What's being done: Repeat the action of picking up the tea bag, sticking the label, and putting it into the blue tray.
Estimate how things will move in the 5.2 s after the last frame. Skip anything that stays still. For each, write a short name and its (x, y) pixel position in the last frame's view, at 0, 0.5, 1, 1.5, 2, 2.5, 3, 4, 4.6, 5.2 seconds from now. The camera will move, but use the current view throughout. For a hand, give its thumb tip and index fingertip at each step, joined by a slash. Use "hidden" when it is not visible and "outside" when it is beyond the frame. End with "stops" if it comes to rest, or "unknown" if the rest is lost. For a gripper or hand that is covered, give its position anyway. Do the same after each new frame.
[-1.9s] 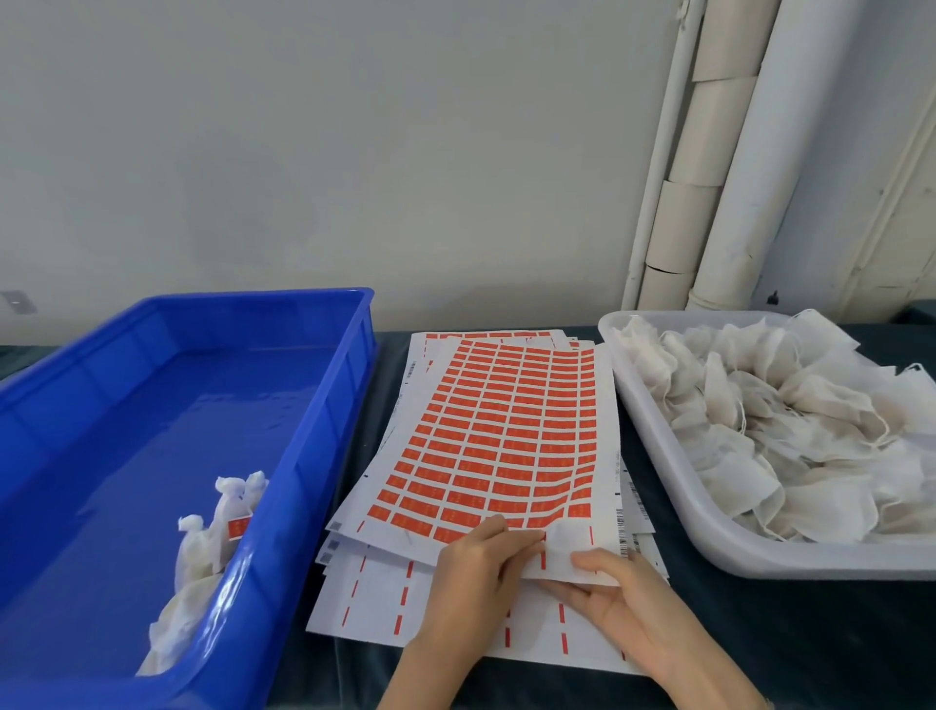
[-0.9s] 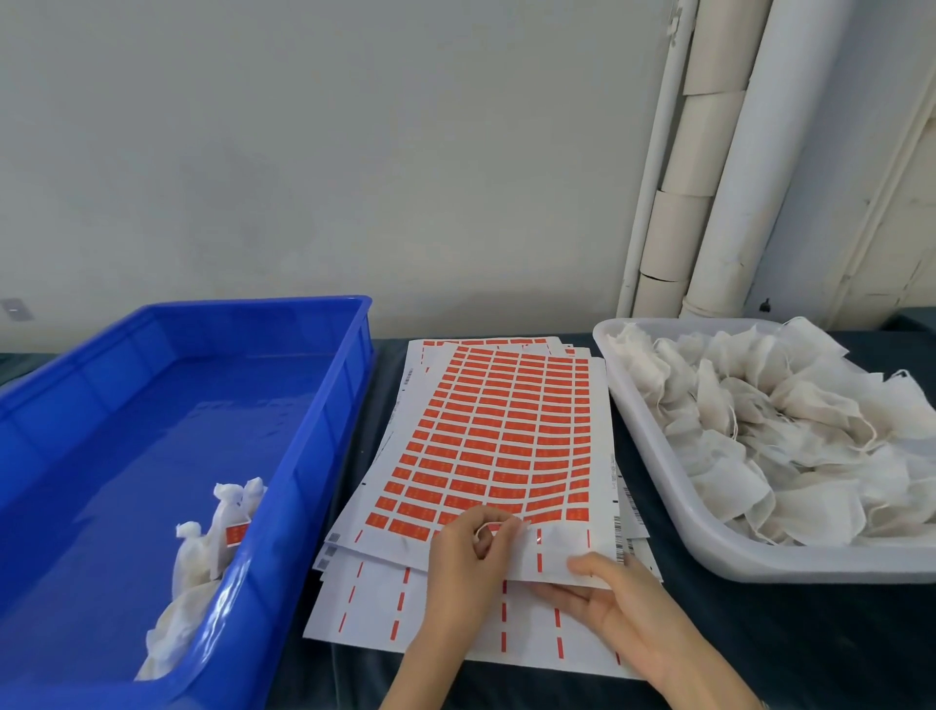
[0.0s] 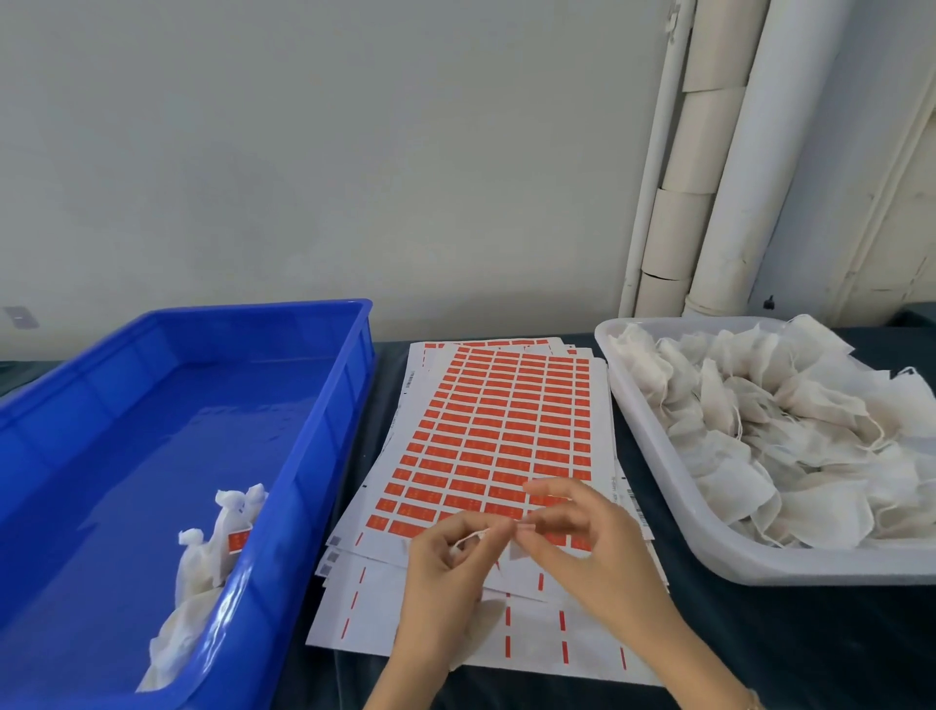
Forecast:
white tea bag: (480, 622) (463, 641) (451, 649) (455, 611) (471, 605) (472, 603) (459, 607) (449, 632) (449, 632) (435, 572)
small red label: (519, 540) (533, 573) (537, 581) (563, 506) (540, 521) (539, 526) (515, 511) (519, 533) (509, 532) (485, 480)
left hand: (510, 518)/(520, 523) (512, 542)/(522, 539) (514, 554)/(526, 573) (498, 527)/(499, 535) (539, 524)/(532, 526) (532, 518)/(525, 520) (512, 510)/(508, 520) (500, 524)/(511, 538) (499, 520)/(501, 551) (429, 508)/(458, 484)
right hand: (505, 530)/(520, 490) (521, 558)/(512, 541) (528, 561)/(503, 542) (567, 500)/(554, 479) (541, 503)/(526, 487) (537, 507)/(521, 492) (544, 495)/(526, 476) (528, 518)/(518, 501) (527, 524)/(509, 517) (486, 467)/(486, 460)

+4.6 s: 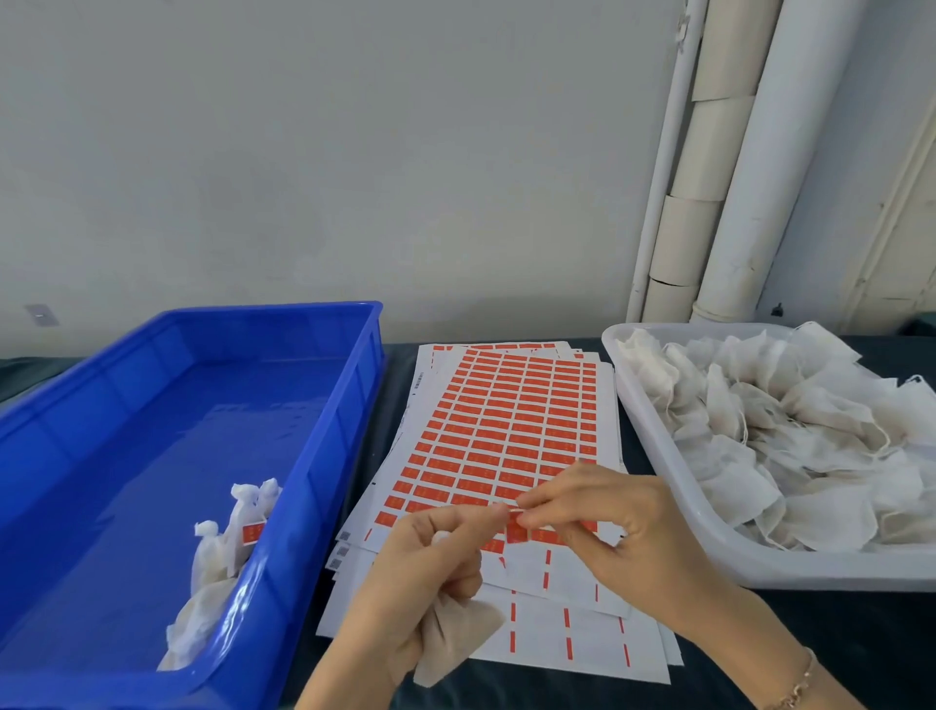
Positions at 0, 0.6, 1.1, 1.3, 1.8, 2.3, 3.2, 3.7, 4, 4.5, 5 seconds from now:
white tea bag: (456, 625) (443, 567) (247, 482) (241, 494) (216, 509) stops
white tea bag: hidden hidden hidden hidden hidden (740, 408) (746, 414) (654, 401) (558, 421) (530, 485) (511, 517)
small red label: (516, 527) (495, 476) (281, 490) (215, 494) hidden hidden hidden hidden hidden hidden hidden
left hand: (507, 514)/(508, 545) (439, 503)/(468, 479) (215, 450)/(229, 436) (191, 470)/(207, 464) (336, 403)/(352, 380) (710, 417)/(721, 399) (741, 389)/(721, 374) (652, 353)/(656, 364) (581, 394)/(564, 367) (541, 450)/(524, 431) (518, 439)/(518, 452)
right hand: (535, 519)/(517, 512) (496, 464)/(495, 457) (197, 458)/(213, 453) (205, 473)/(229, 483) (337, 427)/(338, 400) (760, 399)/(749, 391) (770, 381)/(756, 376) (657, 345)/(643, 341) (567, 375)/(554, 369) (550, 452)/(547, 427) (532, 451)/(526, 440)

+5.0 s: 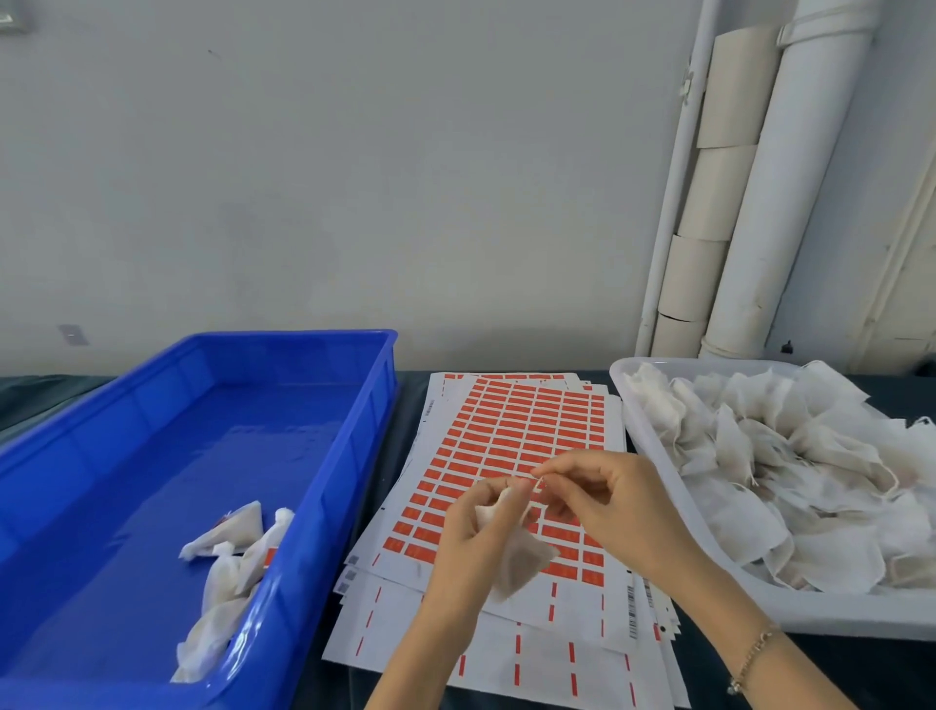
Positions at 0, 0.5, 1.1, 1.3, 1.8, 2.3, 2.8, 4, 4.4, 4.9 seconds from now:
white tea bag: (516, 545) (517, 538) (505, 512) (491, 489) (497, 500) (506, 524) (516, 528) (530, 531) (531, 533) (519, 526)
left hand: (525, 468)/(525, 480) (522, 470)/(537, 484) (506, 483)/(534, 491) (503, 474)/(522, 460) (498, 476)/(528, 481) (500, 482)/(499, 484) (503, 489)/(511, 492) (535, 491)/(520, 492) (531, 495)/(533, 493) (516, 492)/(520, 488)
right hand: (538, 480)/(533, 469) (531, 464)/(526, 455) (560, 428)/(562, 422) (533, 505)/(533, 492) (540, 479)/(532, 478) (517, 498)/(531, 490) (521, 522)/(519, 509) (530, 519)/(540, 506) (537, 519)/(545, 502) (543, 494)/(547, 480)

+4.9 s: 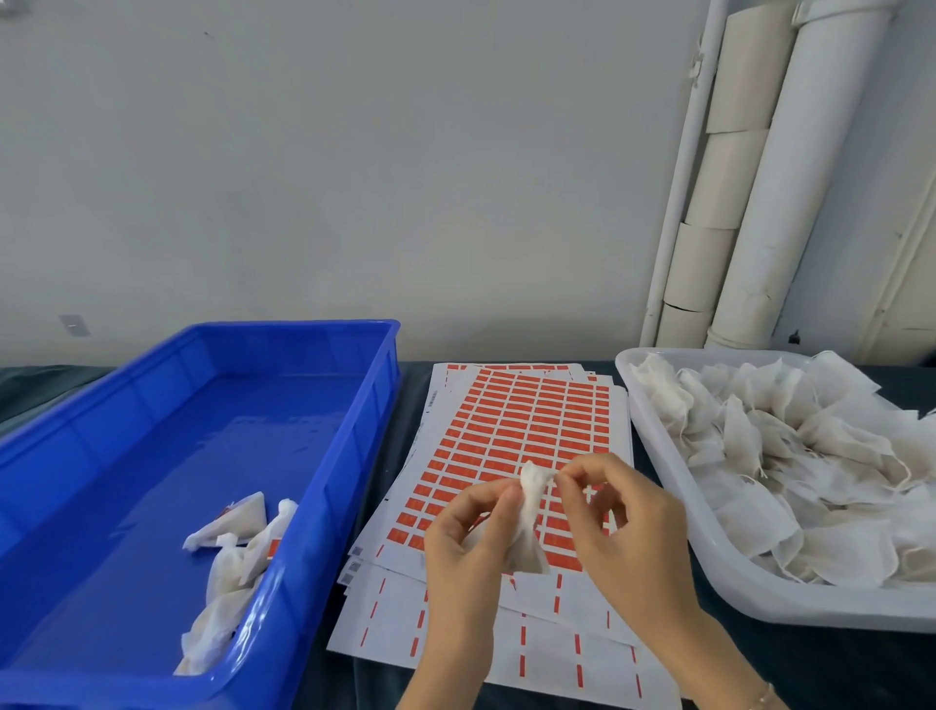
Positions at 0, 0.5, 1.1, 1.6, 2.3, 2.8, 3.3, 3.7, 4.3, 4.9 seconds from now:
top sheet of red labels: (515, 468) (515, 468) (515, 468) (515, 468) (515, 468) (518, 469) (531, 476) stops
white tea bag: (526, 520) (517, 546) (441, 541) (441, 567) (456, 581) hidden hidden hidden hidden (496, 565)
small red label: hidden hidden (512, 560) (512, 560) (512, 560) (512, 560) (512, 560) (535, 550) (541, 551) (534, 555)
left hand: (523, 486)/(527, 481) (520, 484)/(528, 473) (461, 519)/(466, 532) (459, 543)/(474, 544) (506, 588)/(499, 552) (512, 585)/(512, 572) (543, 581)/(546, 564) (543, 555)/(542, 526) (550, 565)/(552, 538) (542, 560)/(546, 539)
right hand: (551, 487)/(555, 473) (550, 478)/(555, 463) (524, 545)/(522, 536) (488, 566)/(490, 552) (517, 618)/(520, 551) (529, 594)/(525, 571) (528, 571)/(545, 539) (538, 577)/(557, 536) (561, 563)/(569, 527) (551, 569)/(563, 531)

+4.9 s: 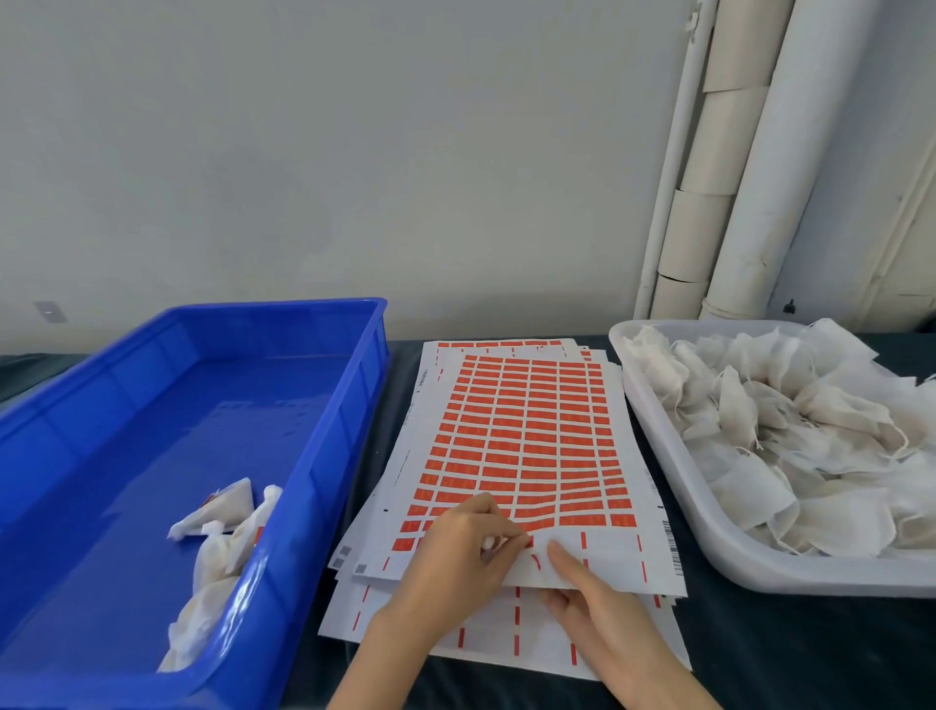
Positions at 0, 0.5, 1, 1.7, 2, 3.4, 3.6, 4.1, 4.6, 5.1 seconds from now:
white tea bag: (488, 545) (486, 545) (485, 545) (487, 551) hidden (459, 542) (429, 525) (429, 532) (451, 559) (447, 557)
small red label: (524, 540) (523, 542) (527, 542) (528, 545) (529, 547) (503, 532) (476, 508) (497, 490) (542, 511) (537, 573)
left hand: (535, 538)/(539, 518) (536, 543)/(541, 520) (534, 547)/(543, 522) (535, 550)/(545, 529) (541, 553)/(550, 527) (502, 510)/(500, 518) (468, 482)/(471, 488) (481, 457)/(489, 473) (501, 469)/(521, 472) (487, 461)/(504, 463)
right hand: (544, 548)/(557, 509) (543, 551)/(560, 514) (538, 556)/(554, 511) (545, 551)/(564, 509) (544, 551)/(569, 511) (526, 557)/(558, 522) (530, 549)/(544, 527) (512, 529)/(512, 517) (523, 490)/(524, 487) (507, 531)/(493, 562)

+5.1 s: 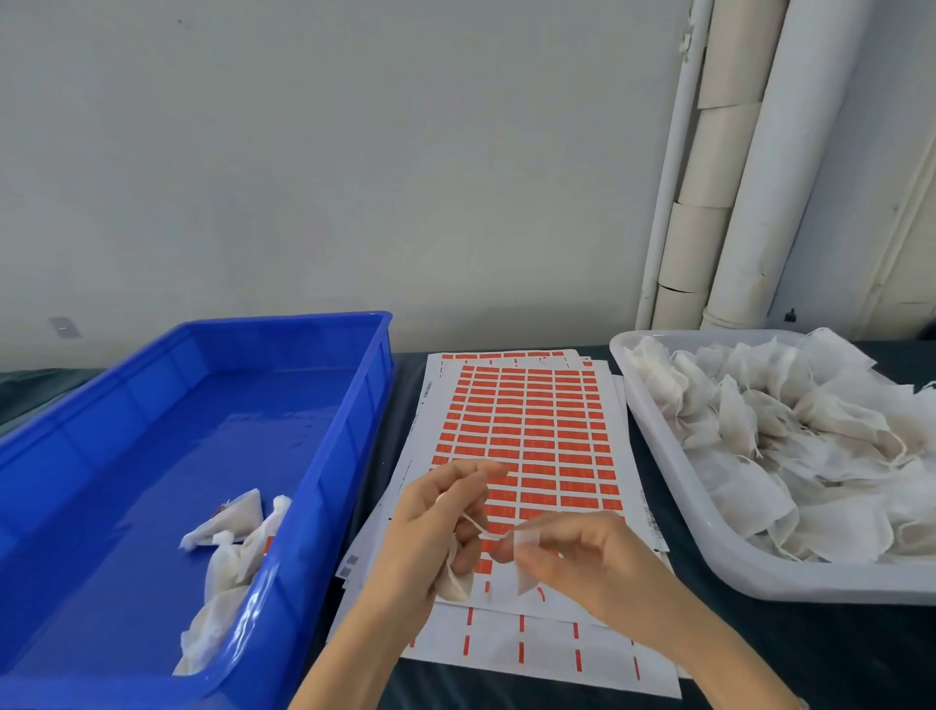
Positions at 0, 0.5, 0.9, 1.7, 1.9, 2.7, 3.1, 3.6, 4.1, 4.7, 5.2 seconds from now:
white tea bag: (452, 564) (445, 553) (442, 558) (455, 559) (462, 559) (479, 521) (471, 513) (473, 519) (456, 519) stops
small red label: (526, 559) (543, 553) (539, 553) (566, 528) (575, 522) (550, 490) (542, 500) (544, 506) (526, 492) stops
left hand: (489, 470)/(506, 471) (488, 459)/(504, 485) (491, 473)/(492, 494) (510, 500)/(510, 508) (521, 511)/(523, 504) (549, 513)/(546, 511) (537, 503)/(530, 497) (536, 501)/(535, 498) (520, 490)/(523, 502) stops
right hand: (509, 536)/(495, 568) (522, 539)/(509, 562) (521, 534)/(505, 568) (550, 511)/(527, 527) (559, 504)/(531, 519) (534, 475)/(532, 464) (525, 479)/(523, 459) (534, 491)/(521, 469) (546, 504)/(540, 469) (538, 521)/(540, 480) (550, 506)/(540, 476)

